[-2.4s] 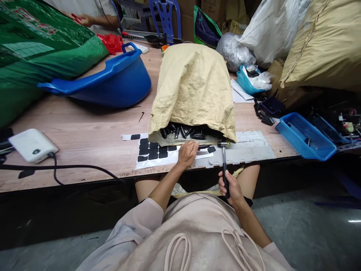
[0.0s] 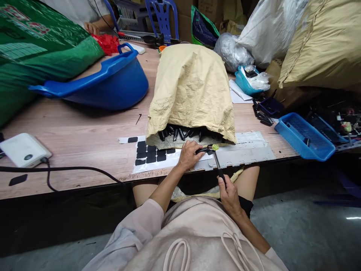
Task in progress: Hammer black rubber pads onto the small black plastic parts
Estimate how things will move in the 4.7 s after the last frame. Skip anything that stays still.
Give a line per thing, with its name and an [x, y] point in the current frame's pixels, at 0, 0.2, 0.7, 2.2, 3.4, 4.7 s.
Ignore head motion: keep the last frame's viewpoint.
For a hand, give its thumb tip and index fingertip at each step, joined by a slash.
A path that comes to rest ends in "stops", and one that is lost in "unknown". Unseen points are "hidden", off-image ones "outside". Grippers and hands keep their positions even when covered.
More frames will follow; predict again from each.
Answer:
slim black plastic part: hidden hidden hidden [182, 139] [202, 149] [203, 148]
left hand: [203, 152]/[203, 149] [203, 152]/[204, 149] [204, 153]/[203, 150] [184, 144]/[180, 145] [203, 152]/[203, 149] [203, 151]/[201, 150]
right hand: [219, 178]/[216, 179] [215, 179]/[213, 181] [226, 170]/[221, 176] [226, 171]/[220, 176] [219, 176]/[215, 172] [226, 170]/[221, 175]

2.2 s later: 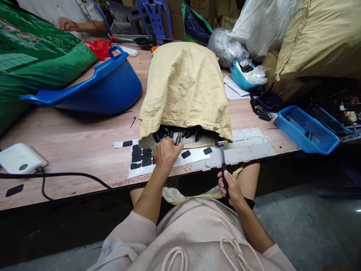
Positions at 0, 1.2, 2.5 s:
slim black plastic part: [178, 139] [200, 149] [201, 148]
left hand: [180, 145]/[177, 146] [201, 151]/[201, 148] [201, 150]/[199, 150]
right hand: [224, 170]/[219, 176] [218, 175]/[215, 172] [225, 168]/[221, 174]

